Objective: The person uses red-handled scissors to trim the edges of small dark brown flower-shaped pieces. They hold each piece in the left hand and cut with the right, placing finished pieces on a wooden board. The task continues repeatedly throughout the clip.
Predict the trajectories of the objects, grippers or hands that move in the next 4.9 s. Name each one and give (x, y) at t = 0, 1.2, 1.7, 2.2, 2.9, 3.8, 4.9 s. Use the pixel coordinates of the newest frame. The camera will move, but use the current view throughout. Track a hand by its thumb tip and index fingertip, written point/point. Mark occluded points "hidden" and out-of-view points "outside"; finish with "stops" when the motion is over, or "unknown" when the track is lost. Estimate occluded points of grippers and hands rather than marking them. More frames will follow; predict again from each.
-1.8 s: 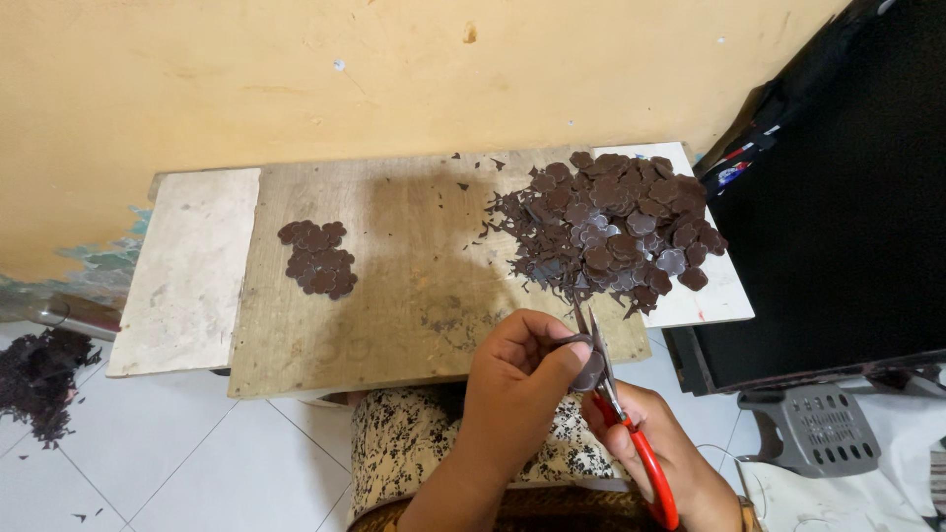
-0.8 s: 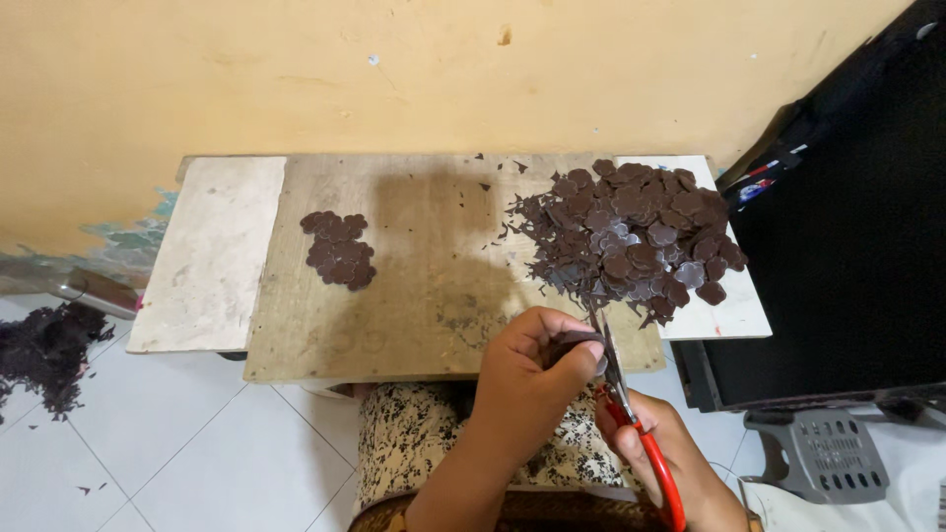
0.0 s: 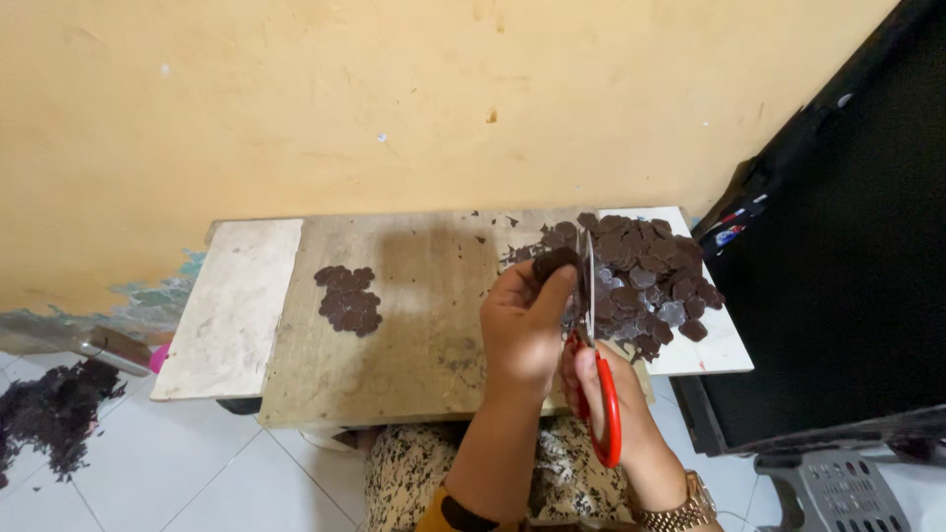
red-handled scissors: (591, 347) (589, 376) (588, 376) (585, 380) (581, 382) (582, 375) (574, 387)
dark brown flower-shaped piece: (557, 269) (555, 317) (555, 313) (552, 313) (553, 308) stops
left hand: (565, 274)/(563, 272) (558, 316)/(560, 311) (556, 317)/(560, 310) (552, 315)/(558, 308) (556, 315)/(561, 302) (571, 325)/(559, 293) (561, 327)/(549, 325)
right hand: (587, 348)/(574, 381) (588, 378)/(577, 411) (587, 380)/(577, 410) (586, 383)/(576, 417) (584, 384)/(567, 414) (583, 374)/(557, 404) (570, 387)/(538, 380)

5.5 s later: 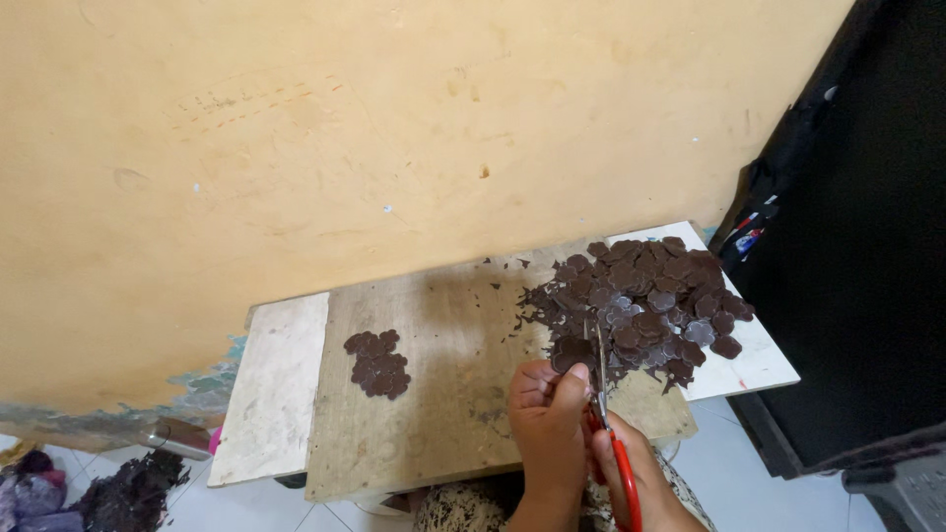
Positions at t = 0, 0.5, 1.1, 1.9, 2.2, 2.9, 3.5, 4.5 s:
dark brown flower-shaped piece: (572, 356) (571, 356) (565, 352) (558, 354) (554, 357) (560, 361) (559, 362) (576, 382)
left hand: (577, 372)/(562, 376) (577, 372)/(561, 372) (566, 366)/(554, 367) (553, 369)/(546, 365) (550, 369)/(544, 366) (558, 373)/(550, 369) (556, 371)/(550, 368) (579, 388)/(574, 387)
right hand: (599, 424)/(574, 434) (603, 423)/(578, 449) (601, 430)/(587, 456) (593, 433)/(590, 462) (592, 439)/(592, 464) (595, 435)/(588, 460) (593, 438)/(593, 463) (615, 448)/(587, 458)

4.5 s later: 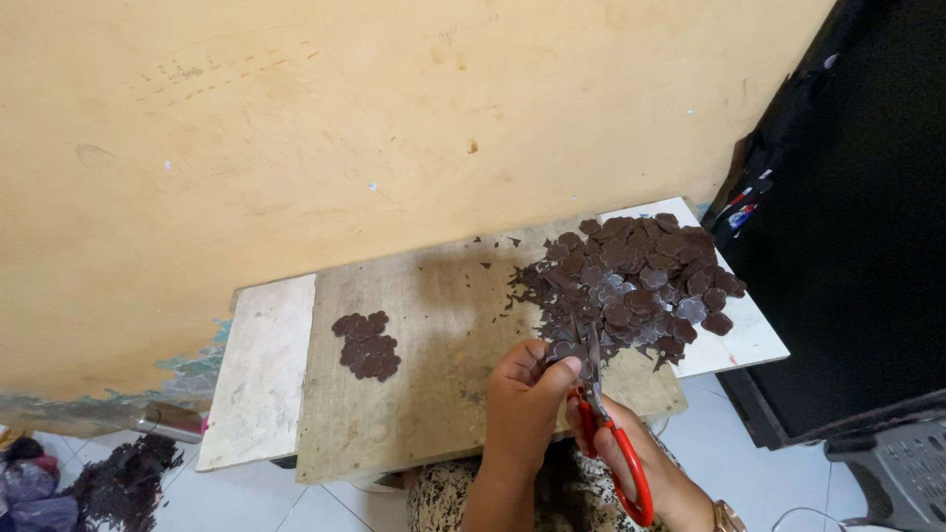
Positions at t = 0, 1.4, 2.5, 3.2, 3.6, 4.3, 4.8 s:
right hand: (605, 424)/(577, 434) (597, 416)/(594, 436) (592, 417)/(587, 442) (589, 421)/(587, 442) (589, 430)/(589, 439) (601, 419)/(596, 446) (606, 420)/(605, 453)

